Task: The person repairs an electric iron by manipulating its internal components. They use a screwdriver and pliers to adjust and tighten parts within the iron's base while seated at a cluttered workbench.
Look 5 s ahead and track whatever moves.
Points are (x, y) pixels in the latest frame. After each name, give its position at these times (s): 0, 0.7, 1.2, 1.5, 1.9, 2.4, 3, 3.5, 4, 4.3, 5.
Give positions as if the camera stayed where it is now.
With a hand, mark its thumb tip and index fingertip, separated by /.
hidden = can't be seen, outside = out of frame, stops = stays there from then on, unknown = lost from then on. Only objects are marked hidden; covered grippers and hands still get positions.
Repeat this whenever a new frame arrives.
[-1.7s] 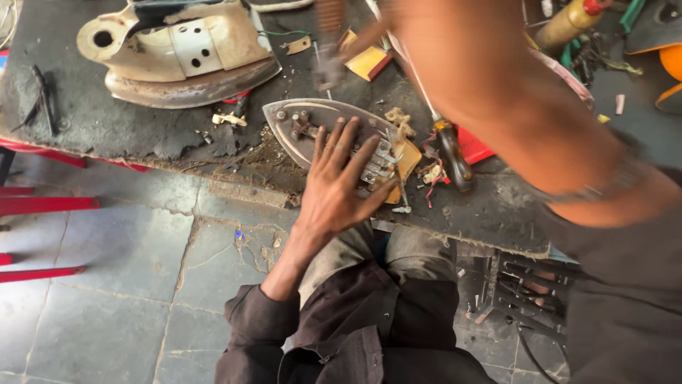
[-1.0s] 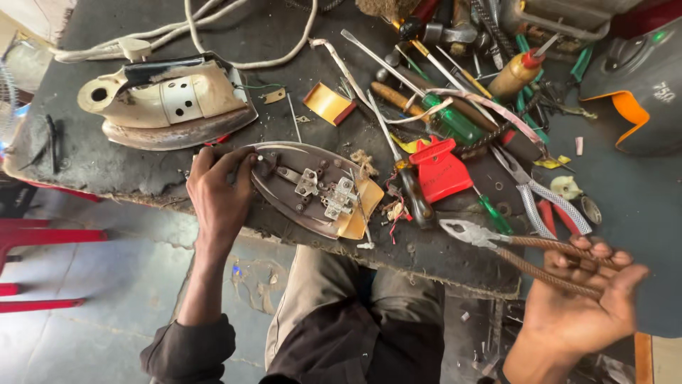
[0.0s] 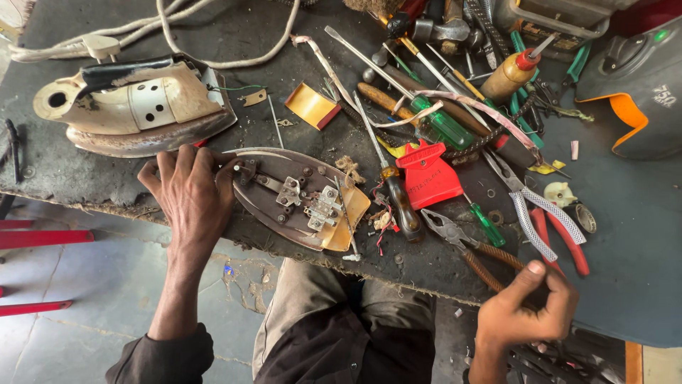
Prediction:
iron soleplate with thermostat parts: (296, 197) (288, 197) (279, 198) (272, 198) (279, 202) (287, 206) (299, 190) (303, 186) stops
left hand: (230, 165)/(217, 164) (228, 158)/(211, 163) (231, 163)/(215, 163) (230, 161)/(218, 159) (230, 166)/(228, 154) (239, 166)/(227, 155) (245, 161)/(241, 150) (249, 153)/(228, 164) (248, 157)/(236, 158) (252, 151)/(226, 163) (242, 160)/(240, 156)
right hand: (537, 268)/(533, 274) (270, 280)/(291, 195) (280, 270)/(305, 192) (245, 271)/(268, 184) (332, 251)/(382, 194) (378, 242)/(426, 205) (353, 263)/(449, 269) (401, 233)/(464, 206) (400, 234)/(460, 197) stops

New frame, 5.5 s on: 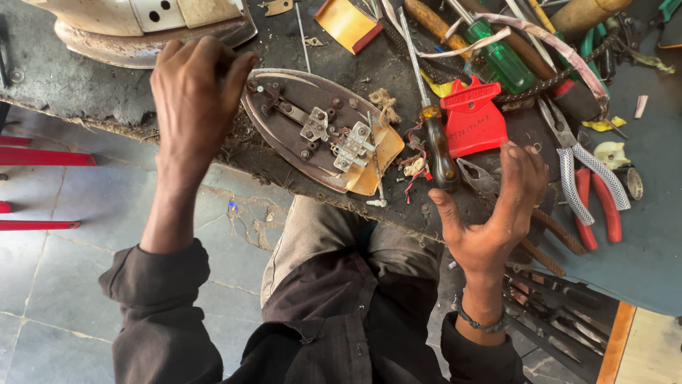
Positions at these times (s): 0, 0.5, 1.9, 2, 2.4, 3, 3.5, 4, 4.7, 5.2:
left hand: (244, 60)/(226, 67) (252, 86)/(241, 84) (353, 153)/(353, 138) (367, 164)/(367, 154) (390, 169)/(378, 165) (402, 163)/(383, 167) (404, 157)/(387, 153) (415, 164)/(406, 150) (402, 157)/(394, 151) (393, 163)/(388, 157)
right hand: (428, 192)/(509, 149) (429, 193)/(509, 151) (433, 189)/(506, 151) (434, 188)/(506, 151) (437, 186)/(504, 150) (433, 188)/(500, 149) (432, 189)/(497, 150) (428, 183)/(459, 161) (431, 184)/(452, 171) (431, 190)/(456, 169)

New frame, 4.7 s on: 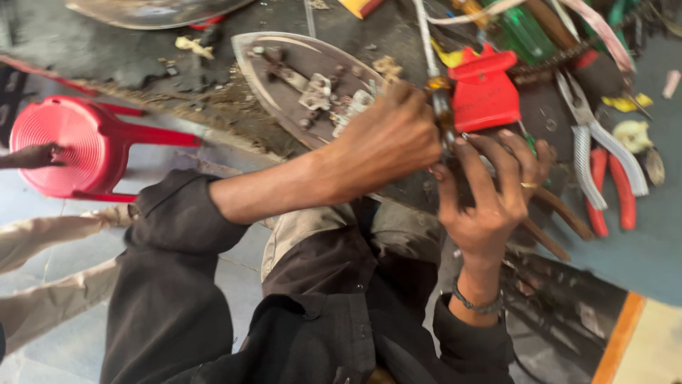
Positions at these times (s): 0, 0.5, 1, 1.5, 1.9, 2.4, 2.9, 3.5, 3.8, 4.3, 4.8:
left hand: (405, 133)/(396, 126) (394, 138)/(389, 132) (397, 143)/(385, 140) (406, 158)/(401, 146) (407, 147)/(416, 131) (277, 53)/(273, 28) (272, 63)/(264, 52) (259, 62)/(263, 47) (257, 94)/(254, 85) (308, 132)/(304, 120) (311, 134)/(301, 131)
right hand: (435, 161)/(457, 146) (434, 167)/(462, 144) (434, 164)/(461, 141) (435, 164)/(460, 140) (435, 164)/(461, 141) (438, 165)/(464, 143) (437, 165)/(464, 145) (437, 165)/(466, 145) (430, 178)/(466, 147) (432, 179)/(467, 148) (536, 208)/(580, 189)

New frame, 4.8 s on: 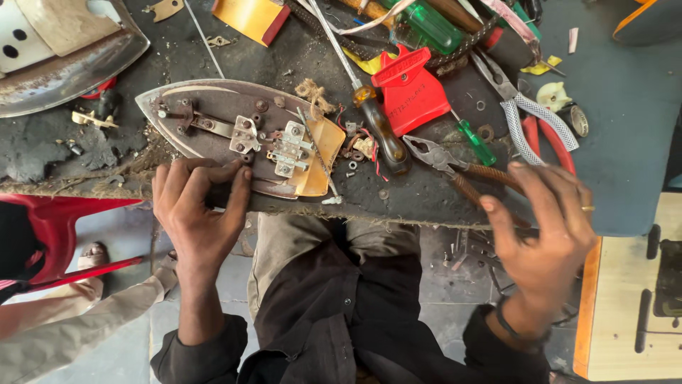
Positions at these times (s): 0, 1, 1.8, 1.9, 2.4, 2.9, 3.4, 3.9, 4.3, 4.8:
pliers with brown handles: (465, 175) (525, 171) (176, 181) (154, 195) (118, 208) (115, 196) (117, 196) (134, 160) (200, 214) (227, 206)
iron soleplate with thermostat parts: (245, 139) (239, 145) (232, 139) (232, 141) (235, 150) (238, 130) (231, 110) (220, 104) (223, 118) (223, 118)
left hand: (245, 171)/(232, 171) (239, 179)/(224, 175) (225, 176)/(214, 158) (224, 178)/(215, 161) (219, 184)/(192, 147) (240, 186)/(205, 151) (250, 187)/(203, 149) (262, 178)/(179, 123) (171, 201)/(135, 161) (176, 142)/(84, 85)
right hand: (481, 195)/(515, 169) (618, 198)/(655, 193) (186, 247)/(181, 112) (99, 271)/(88, 97) (66, 234)/(18, 191) (21, 271)/(15, 180) (23, 289)/(1, 177) (70, 222)/(4, 146) (160, 313)/(60, 321) (201, 305)/(142, 309)

